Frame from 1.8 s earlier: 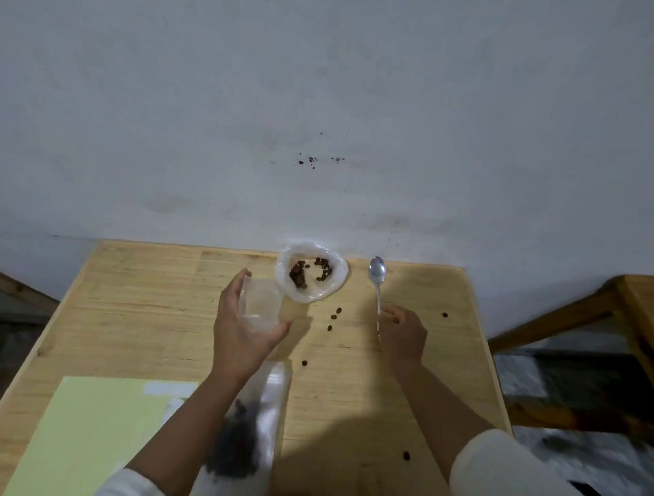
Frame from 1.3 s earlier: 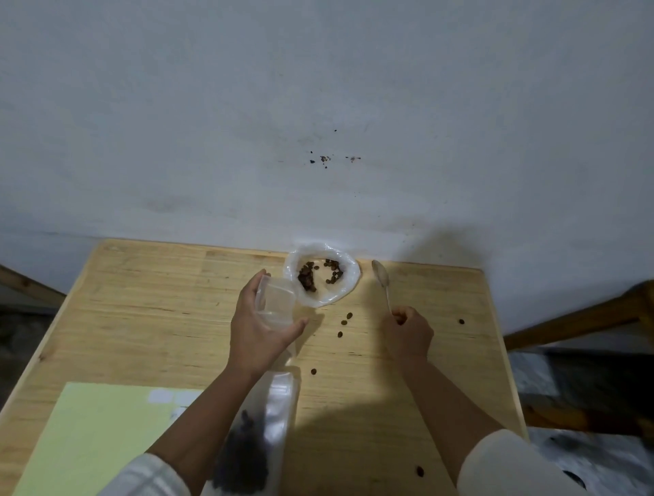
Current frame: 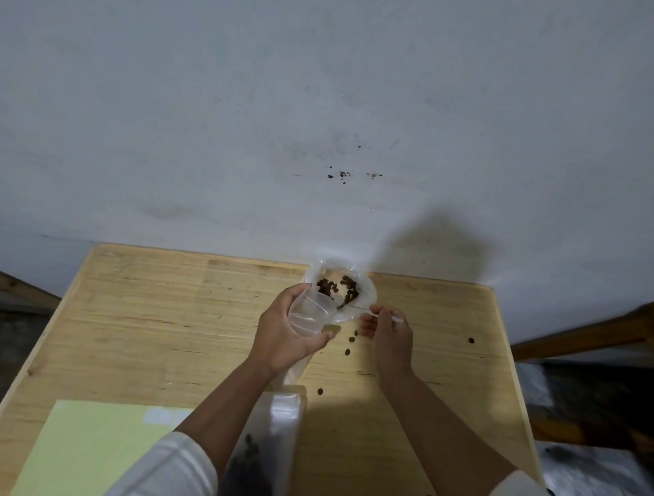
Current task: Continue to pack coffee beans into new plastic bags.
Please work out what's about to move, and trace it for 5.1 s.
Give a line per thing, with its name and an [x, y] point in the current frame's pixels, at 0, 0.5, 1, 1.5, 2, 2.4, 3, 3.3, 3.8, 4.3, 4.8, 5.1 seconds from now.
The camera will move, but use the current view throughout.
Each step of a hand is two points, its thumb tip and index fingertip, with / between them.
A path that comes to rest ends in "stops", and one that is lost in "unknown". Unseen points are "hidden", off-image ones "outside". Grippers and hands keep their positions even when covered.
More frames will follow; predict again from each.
metal spoon: [368, 311] [373, 296] [357, 292] [370, 302] [367, 293] [363, 288] [370, 298] [366, 291] [371, 292] [356, 287] [373, 297] [370, 292]
roasted coffee beans: [338, 289] [333, 283] [331, 284] [331, 284] [327, 279] [318, 291] [332, 282] [331, 277] [332, 283] [308, 310] hidden hidden
right hand: [384, 312]/[370, 310] [395, 296]/[382, 295] [390, 279]/[371, 284] [397, 299]/[378, 306] [391, 298]/[379, 299] [400, 277]/[381, 282] [404, 289]/[388, 299] [395, 295]/[377, 298] [399, 297]/[387, 296] [388, 270]/[371, 277] [406, 288]/[383, 299] [400, 296]/[380, 301]

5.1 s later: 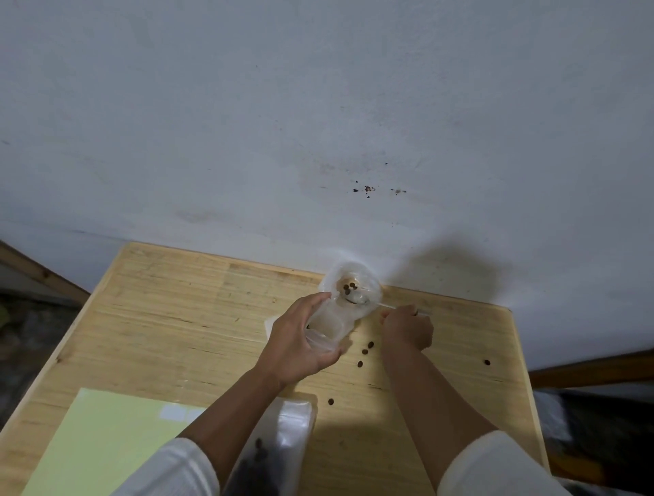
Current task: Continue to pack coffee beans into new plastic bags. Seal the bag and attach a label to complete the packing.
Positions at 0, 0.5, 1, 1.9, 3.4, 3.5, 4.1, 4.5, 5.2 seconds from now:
metal spoon: [385, 306] [385, 305] [370, 298] [418, 343] [405, 344] stops
clear zip bag: [324, 332] [319, 332] [313, 329] [303, 329] [297, 422] [303, 442] [229, 458] [196, 467] outside
roasted coffee beans: hidden hidden hidden hidden [288, 464] [297, 487] outside outside outside
left hand: [353, 349]/[334, 293] [346, 346]/[323, 290] [347, 336]/[315, 284] [333, 337]/[306, 288] [280, 316]/[259, 293] [278, 329]/[276, 325] [236, 337]/[240, 339] [217, 362]/[207, 365] [46, 416]/[48, 408]
right hand: [415, 311]/[396, 315] [412, 312]/[401, 311] [405, 286]/[387, 289] [418, 363]/[419, 356] [372, 332]/[400, 320] [372, 333]/[391, 340] [288, 354]/[290, 354] [211, 370]/[218, 366] [141, 405]/[151, 392]

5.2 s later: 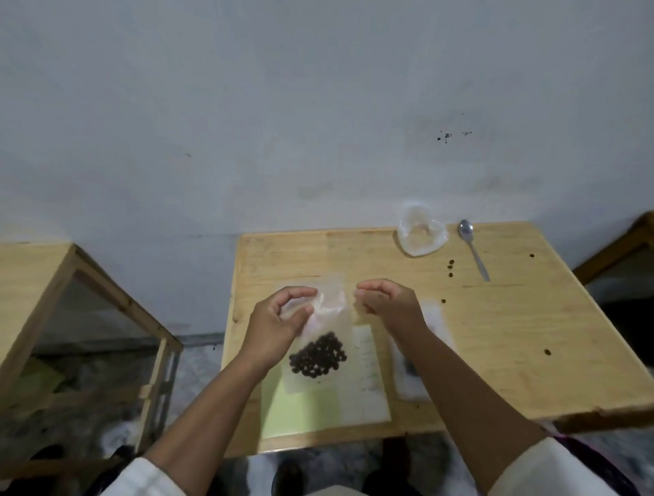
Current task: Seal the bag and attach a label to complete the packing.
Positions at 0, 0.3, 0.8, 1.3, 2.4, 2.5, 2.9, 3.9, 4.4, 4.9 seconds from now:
clear zip bag: [317, 335] [299, 357] [294, 345] [291, 333] [281, 297] [290, 289] [314, 269] stops
clear zip bag of coffee beans: [421, 351] [421, 351] [421, 351] [421, 351] [421, 351] [421, 351] [421, 351] [421, 351] [415, 347] [365, 337]
small white label: hidden hidden [343, 303] [298, 301] [288, 272] [296, 266] [314, 256] stops
roasted coffee beans: [318, 356] [299, 379] [297, 365] [297, 356] [285, 321] [293, 311] [316, 284] stops
left hand: [311, 304]/[318, 293] [298, 327]/[298, 308] [285, 310]/[290, 294] [286, 290]/[293, 276] [273, 265]/[279, 248] [282, 259]/[285, 243] [303, 283]/[295, 266] [375, 314]/[374, 295] [400, 339]/[397, 323] [357, 308]/[359, 286]
right hand: [358, 293]/[356, 288] [370, 336]/[372, 334] [351, 301]/[350, 300] [310, 292]/[304, 298] [306, 293]/[304, 275] [312, 291]/[308, 271] [327, 270]/[325, 263] [406, 311]/[414, 295] [434, 339]/[442, 323] [379, 317]/[377, 301]

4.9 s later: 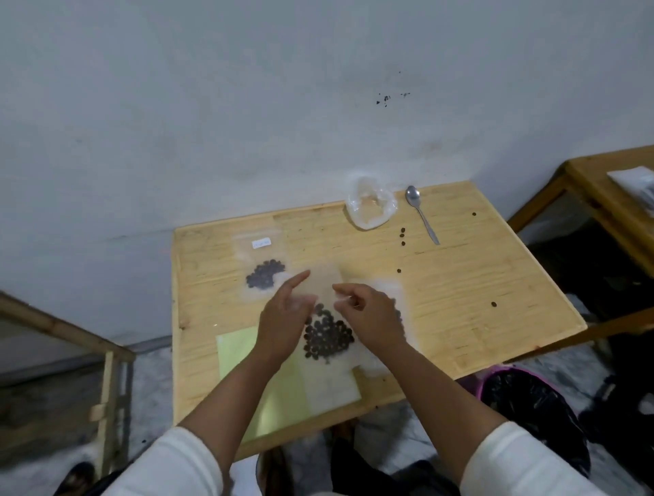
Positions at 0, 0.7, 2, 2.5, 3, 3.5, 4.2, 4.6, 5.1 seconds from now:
clear zip bag of coffee beans: [326, 322] [257, 368] [223, 342] [227, 336] [247, 279] [263, 258] stops
clear zip bag of coffee beans: [391, 312] [391, 312] [391, 312] [391, 312] [391, 312] [391, 312] [391, 312] [391, 312] [376, 320]
small white label: hidden hidden [219, 295] [228, 291] [244, 249] [261, 241] stops
left hand: [314, 294]/[313, 271] [247, 343]/[243, 316] [211, 291]/[212, 272] [211, 290]/[212, 271] [230, 249]/[228, 234] [255, 266]/[240, 253] [275, 269]/[268, 248] [344, 320]/[340, 294] [363, 321]/[358, 299]
right hand: [337, 300]/[334, 283] [339, 328]/[331, 326] [247, 301]/[227, 289] [268, 302]/[246, 280] [260, 282]/[257, 264] [275, 263]/[281, 251] [296, 277]/[306, 271] [379, 317]/[392, 295] [395, 317]/[404, 301]

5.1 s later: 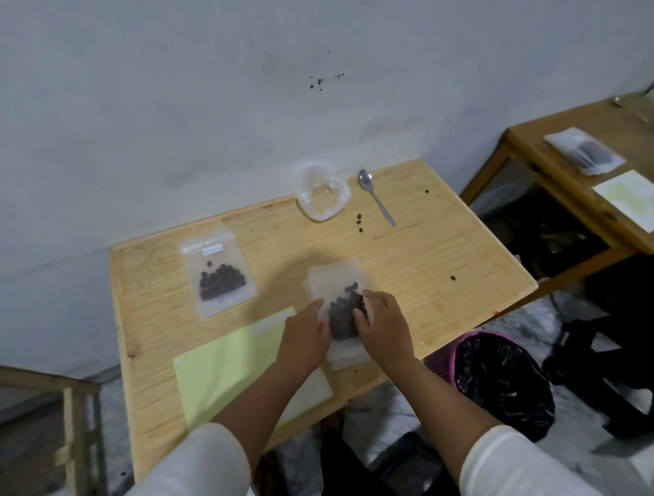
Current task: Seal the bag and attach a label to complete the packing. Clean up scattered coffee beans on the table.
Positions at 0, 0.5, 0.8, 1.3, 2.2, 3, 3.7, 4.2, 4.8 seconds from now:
clear zip bag of coffee beans: [342, 312] [297, 311] [258, 351] [228, 376] [184, 359] [152, 376] [173, 287] [206, 259] [202, 265]
small white label: hidden hidden hidden hidden [187, 304] [166, 308] [175, 247] [209, 243] [209, 243]
left hand: [326, 316]/[320, 295] [279, 303]/[277, 284] [240, 335]/[238, 314] [213, 359]/[209, 334] [174, 310]/[168, 292] [139, 313]/[138, 297] [158, 265]/[146, 247] [204, 278]/[188, 265] [211, 276]/[204, 259]
right hand: [358, 308]/[366, 289] [316, 301]/[312, 289] [305, 324]/[300, 311] [305, 338]/[301, 337] [198, 299]/[196, 302] [188, 320]/[184, 303] [215, 286]/[213, 257] [237, 269]/[236, 256] [239, 280]/[248, 269]

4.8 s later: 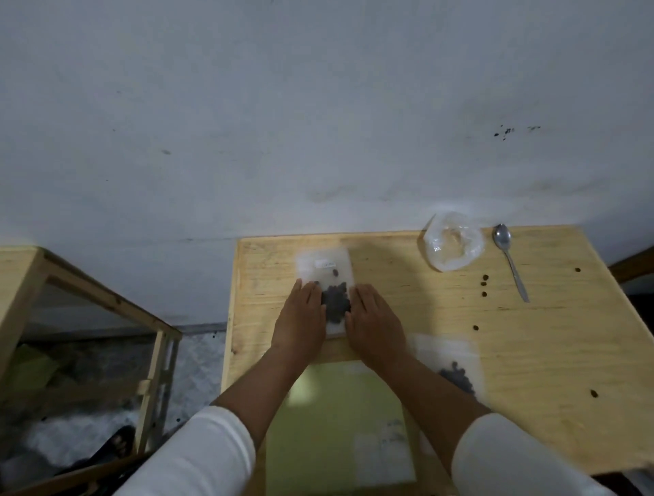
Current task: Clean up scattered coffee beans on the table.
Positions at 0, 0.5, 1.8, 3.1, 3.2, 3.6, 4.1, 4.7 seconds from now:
clear zip bag of coffee beans: [452, 380] [452, 380] [347, 389] [313, 372] [315, 370] [301, 360] [302, 340] [328, 293]
small white label: hidden hidden hidden [306, 347] [303, 350] [290, 347] [297, 324] [320, 261]
left hand: [323, 301]/[319, 280] [407, 380]/[407, 352] [340, 374]/[344, 352] [296, 348]/[293, 324] [293, 343]/[290, 324] [283, 337]/[280, 321] [279, 315]/[277, 300] [309, 288]/[298, 266]
right hand: [348, 316]/[355, 302] [452, 387]/[464, 361] [406, 399]/[404, 385] [321, 339]/[321, 336] [321, 342]/[321, 315] [307, 373]/[300, 328] [297, 369]/[309, 334] [345, 294]/[352, 272]

